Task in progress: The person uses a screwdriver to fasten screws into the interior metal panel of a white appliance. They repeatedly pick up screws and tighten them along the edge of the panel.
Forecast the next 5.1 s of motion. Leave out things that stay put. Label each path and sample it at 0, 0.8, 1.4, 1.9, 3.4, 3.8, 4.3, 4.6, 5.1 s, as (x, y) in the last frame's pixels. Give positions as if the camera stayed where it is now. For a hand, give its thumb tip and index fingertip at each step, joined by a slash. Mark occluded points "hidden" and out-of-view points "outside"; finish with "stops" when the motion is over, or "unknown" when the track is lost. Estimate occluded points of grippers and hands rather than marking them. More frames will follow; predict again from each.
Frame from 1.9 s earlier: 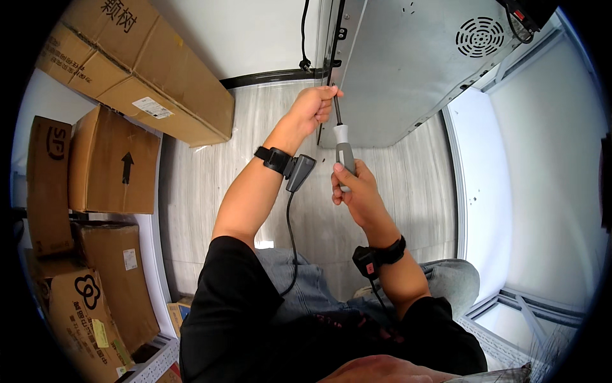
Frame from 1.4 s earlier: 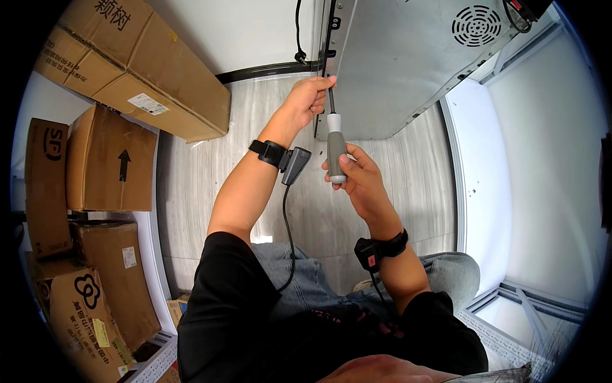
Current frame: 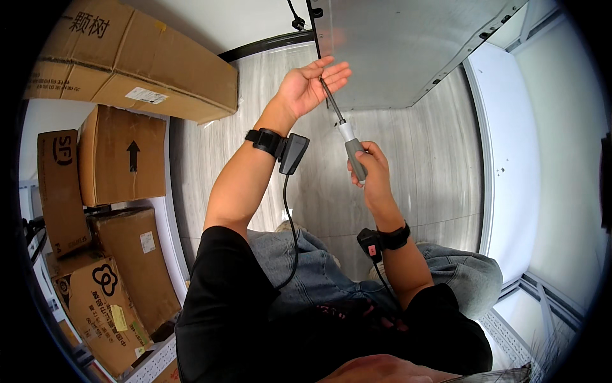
grey-handled screwdriver: (347, 133) (346, 137) (346, 137) (337, 128) (333, 123) stops
left hand: (319, 66)/(332, 59) (322, 75)/(329, 72) (326, 77)/(333, 79) (319, 77)/(330, 78) (325, 78)/(331, 81) (326, 80)/(336, 82) stops
right hand: (360, 152)/(354, 150) (355, 153)/(353, 152) (352, 153)/(351, 151) (343, 144)/(340, 143) (341, 135)/(334, 143) (355, 132)/(334, 143) (346, 135)/(333, 143) stops

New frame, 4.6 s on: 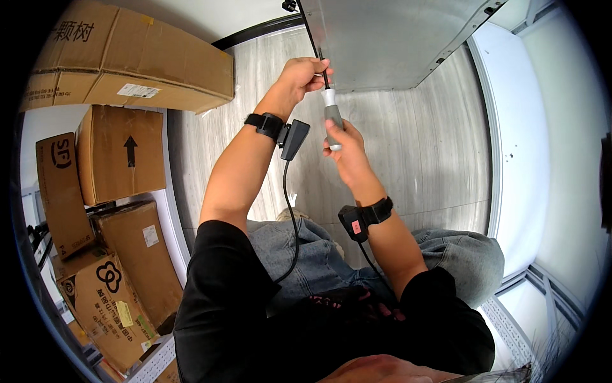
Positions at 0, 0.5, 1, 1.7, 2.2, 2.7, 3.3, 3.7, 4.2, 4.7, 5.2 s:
grey-handled screwdriver: (330, 101) (329, 101) (326, 101) (380, 95) (548, 138) (522, 208) (506, 206) (492, 194) (478, 174) (459, 144) (445, 120)
small metal screw: hidden hidden hidden hidden hidden hidden (496, 163) (494, 152) (464, 135) (427, 117) (413, 97)
left hand: (325, 60)/(327, 65) (323, 60)/(328, 60) (328, 61)/(324, 57) (356, 58)/(355, 71) (494, 94)/(488, 103) (500, 166)/(501, 161) (496, 161)/(495, 159) (493, 150)/(495, 153) (463, 134)/(465, 135) (424, 115)/(428, 116) (411, 96)/(416, 98)
right hand: (340, 116)/(328, 122) (338, 116)/(328, 125) (332, 121)/(324, 125) (389, 111)/(393, 113) (558, 156)/(555, 161) (520, 216)/(516, 216) (503, 215)/(501, 214) (494, 206)/(493, 204) (483, 187)/(482, 185) (467, 158)/(469, 154) (452, 129)/(453, 133)

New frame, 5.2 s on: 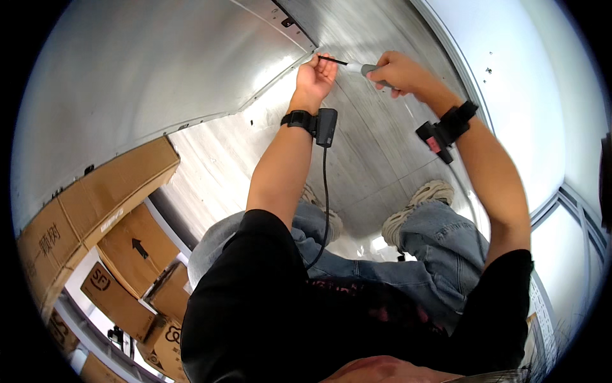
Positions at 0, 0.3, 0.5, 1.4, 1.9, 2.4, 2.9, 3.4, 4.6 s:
grey-handled screwdriver: (356, 68) (339, 88) (335, 87) (335, 84) (335, 84) (334, 84) (336, 82) (348, 92) (443, 109)
left hand: (315, 56)/(321, 54) (308, 56)/(315, 55) (308, 52)/(314, 51) (315, 55)/(323, 53) (316, 54)/(320, 54) (319, 55)/(320, 55) (319, 56)/(316, 51) (339, 60)/(337, 56) (449, 48)/(451, 51)
right hand: (370, 76)/(379, 76) (349, 102)/(352, 104) (342, 102)/(344, 103) (350, 93)/(350, 96) (355, 97)/(349, 104) (355, 97)/(350, 106) (344, 100)/(351, 103) (353, 108)/(356, 112) (433, 121)/(434, 122)

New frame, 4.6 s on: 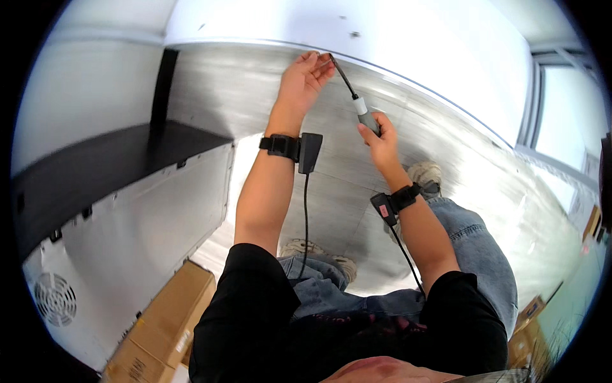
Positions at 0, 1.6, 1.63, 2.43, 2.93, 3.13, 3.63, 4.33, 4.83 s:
grey-handled screwdriver: (361, 105) (263, 220) (263, 220) (253, 230) stops
small metal screw: (330, 55) (238, 219) (237, 217) (222, 210) (222, 210) (222, 211) hidden hidden hidden
left hand: (315, 55)/(319, 55) (236, 222)/(239, 218) (235, 220)/(238, 215) (222, 213)/(225, 208) (221, 213)/(224, 208) (223, 214)/(224, 209) (226, 214)/(225, 209) stops
right hand: (359, 125)/(363, 123) (277, 223)/(277, 211) (277, 225)/(277, 212) (262, 241)/(267, 232) (260, 240)/(265, 233) (259, 238)/(265, 233) (264, 232)/(269, 236) (263, 227)/(269, 236) (259, 231)/(267, 235)

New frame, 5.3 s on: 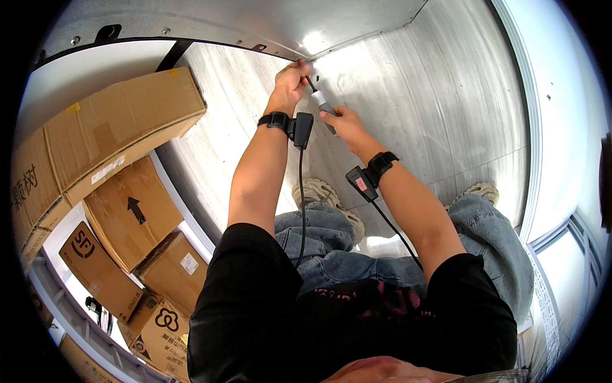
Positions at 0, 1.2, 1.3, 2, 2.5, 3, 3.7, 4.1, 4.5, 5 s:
grey-handled screwdriver: (319, 99) (576, 90) (573, 103) (546, 147) (533, 129) (489, 97) (450, 68) (400, 62) (365, 95) (349, 92)
small metal screw: hidden hidden hidden (531, 88) (517, 77) (443, 58) (390, 61) (354, 51) (340, 60) (325, 54)
left hand: (308, 66)/(304, 61) (539, 46)/(536, 48) (546, 69)/(542, 66) (529, 88)/(530, 85) (514, 75)/(513, 71) (438, 55)/(441, 51) (387, 61)/(389, 59) (349, 50)/(352, 45) (335, 56)/(340, 56) (325, 56)/(325, 55)
right hand: (321, 112)/(325, 116) (581, 107)/(581, 118) (577, 119)/(574, 127) (545, 158)/(541, 160) (537, 140)/(532, 143) (501, 105)/(498, 111) (464, 66)/(475, 79) (410, 64)/(424, 77) (368, 106)/(374, 111) (352, 105)/(357, 106)

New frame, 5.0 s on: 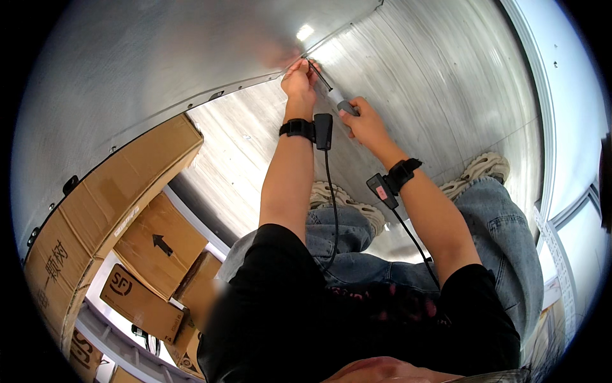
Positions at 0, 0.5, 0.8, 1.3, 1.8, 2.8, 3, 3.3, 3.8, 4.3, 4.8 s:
grey-handled screwdriver: (337, 97) (336, 93) (336, 93) (335, 94) (334, 92) (331, 93) (331, 94) (333, 98) (382, 72) hidden (569, 111)
left hand: (305, 61)/(306, 59) (301, 60)/(306, 58) (301, 59)/(307, 59) (310, 63)/(305, 59) (310, 62)/(304, 59) (314, 66)/(305, 61) (315, 67)/(305, 62) (319, 69)/(307, 63) (353, 52)/(350, 57) outside/(523, 9) (544, 63)/(544, 53)
right hand: (342, 112)/(348, 110) (343, 109)/(349, 104) (342, 107)/(348, 103) (350, 104)/(351, 109) (349, 106)/(348, 111) (342, 109)/(345, 120) (344, 113)/(346, 123) (349, 115)/(348, 122) (397, 84)/(403, 84) unknown

